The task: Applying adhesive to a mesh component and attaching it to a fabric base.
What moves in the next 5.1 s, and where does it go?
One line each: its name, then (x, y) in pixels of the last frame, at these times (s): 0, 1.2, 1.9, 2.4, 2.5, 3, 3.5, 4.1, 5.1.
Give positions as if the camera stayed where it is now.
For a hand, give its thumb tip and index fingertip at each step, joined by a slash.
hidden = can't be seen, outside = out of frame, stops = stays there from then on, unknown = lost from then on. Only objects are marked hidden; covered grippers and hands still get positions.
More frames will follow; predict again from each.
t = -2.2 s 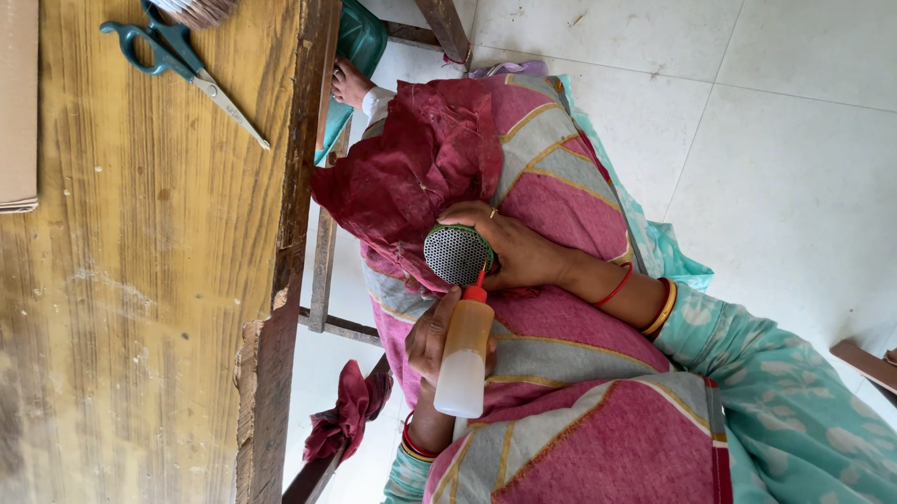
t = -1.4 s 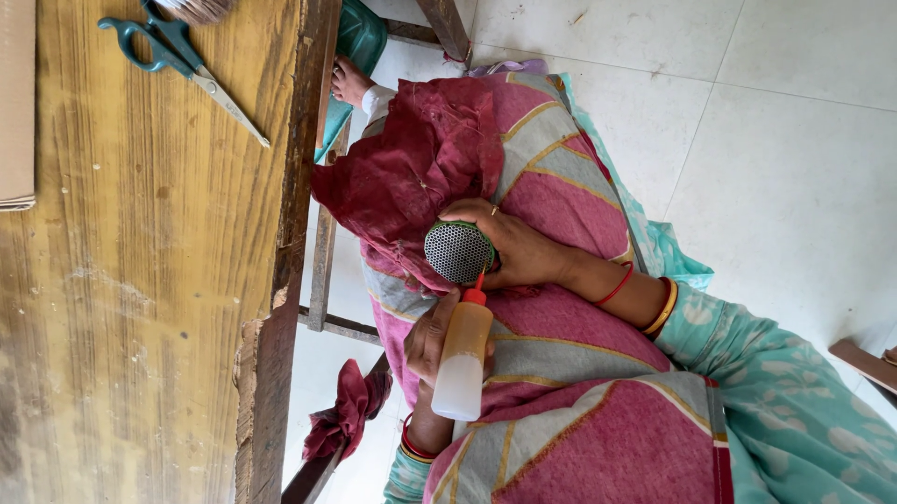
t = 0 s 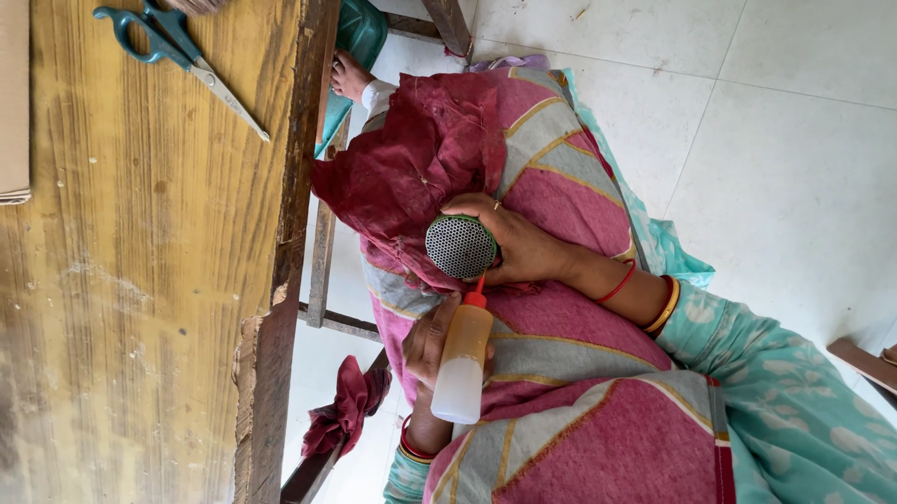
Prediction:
glue squeeze bottle with red nozzle: (464, 358) (455, 361) (453, 355) (450, 347) (452, 341) (458, 334) (459, 334) (460, 336) (461, 345)
left hand: (490, 336)/(455, 303) (482, 341)/(446, 305) (480, 332)/(441, 295) (477, 324)/(438, 285) (477, 320)/(438, 283) (483, 307)/(443, 272) (485, 310)/(448, 279) (485, 312)/(452, 284) (488, 322)/(447, 285)

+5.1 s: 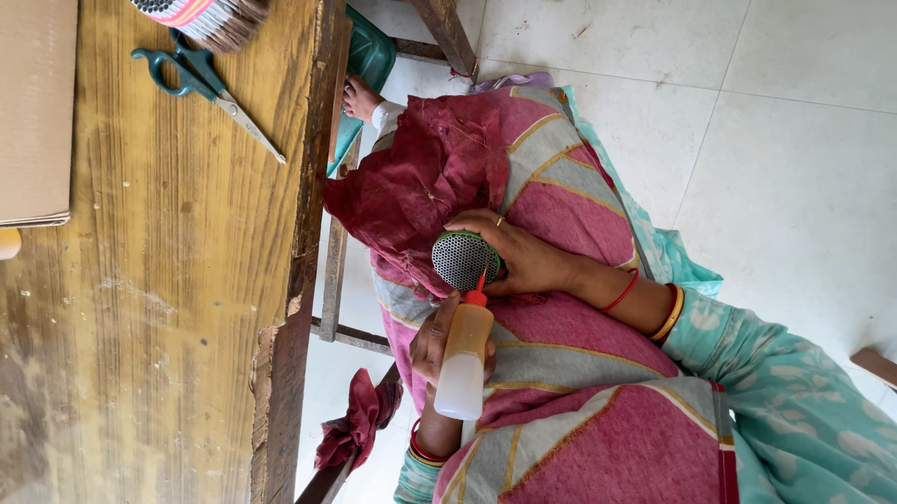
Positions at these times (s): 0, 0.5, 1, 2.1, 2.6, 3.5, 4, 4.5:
left hand: (492, 333)/(452, 297) (492, 333)/(454, 299) (493, 336)/(456, 303) (489, 336)/(452, 302) (491, 339)/(451, 303) (490, 339)/(449, 304) (487, 344)/(457, 315) (487, 346)/(450, 313)

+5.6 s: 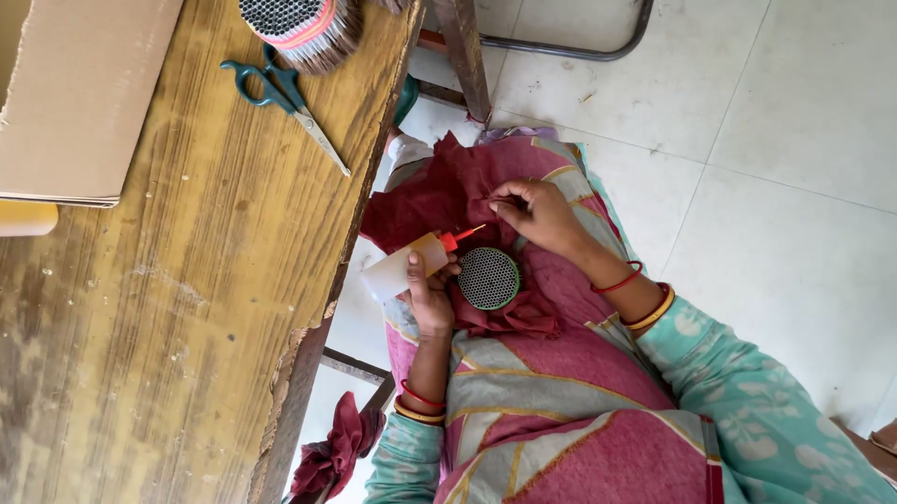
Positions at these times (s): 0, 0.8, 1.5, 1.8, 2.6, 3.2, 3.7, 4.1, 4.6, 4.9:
glue squeeze bottle with red nozzle: (409, 265) (409, 273) (420, 347) (460, 370) (476, 363) (478, 367) stops
left hand: (411, 256)/(430, 240) (409, 265)/(432, 248) (423, 342)/(425, 304) (481, 352)/(445, 306) (502, 342)/(466, 307) (504, 350)/(467, 311) stops
right hand: (494, 208)/(494, 199) (495, 214)/(509, 199) (494, 310)/(480, 245) (497, 319)/(470, 256) stops

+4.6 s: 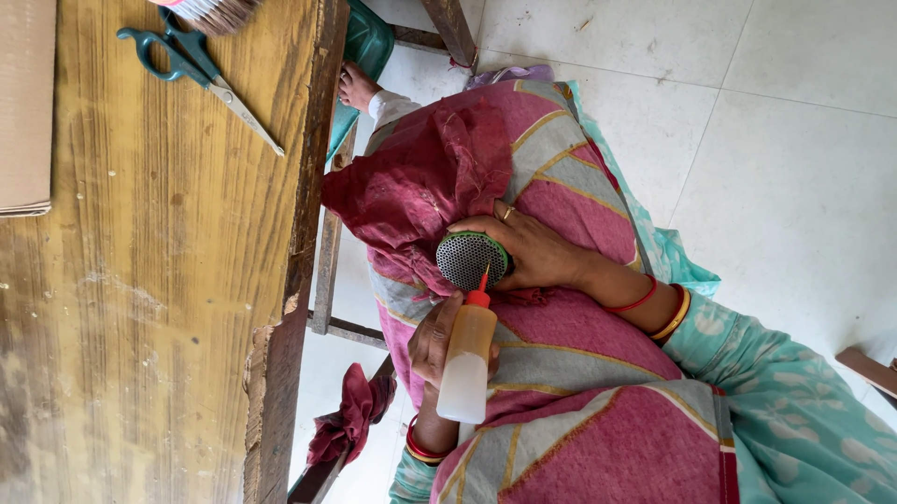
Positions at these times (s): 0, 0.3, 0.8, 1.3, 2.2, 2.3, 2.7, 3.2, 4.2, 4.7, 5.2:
left hand: (495, 337)/(452, 298) (493, 331)/(455, 297) (496, 339)/(454, 301) (497, 339)/(454, 299) (498, 343)/(455, 303) (499, 340)/(455, 302) (499, 345)/(456, 305) (500, 345)/(457, 307) (506, 348)/(463, 306) (503, 349)/(463, 306) (513, 328)/(467, 293)

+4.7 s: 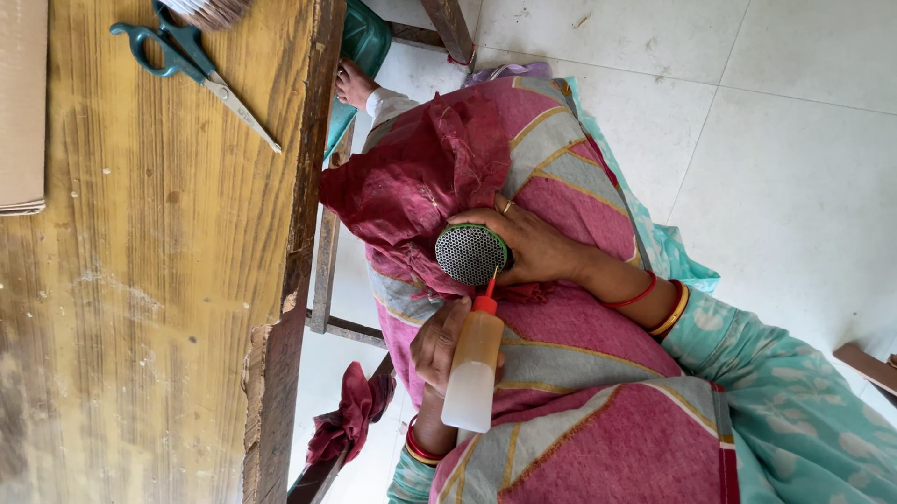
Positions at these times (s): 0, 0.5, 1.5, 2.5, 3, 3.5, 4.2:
glue squeeze bottle with red nozzle: (475, 365) (482, 350) (482, 359) (461, 343) (465, 337) stops
left hand: (503, 349)/(463, 305) (513, 328)/(467, 292) (513, 337)/(470, 299) (500, 319)/(463, 287) (492, 306)/(457, 282) (494, 317)/(453, 285) (494, 316)/(457, 288)

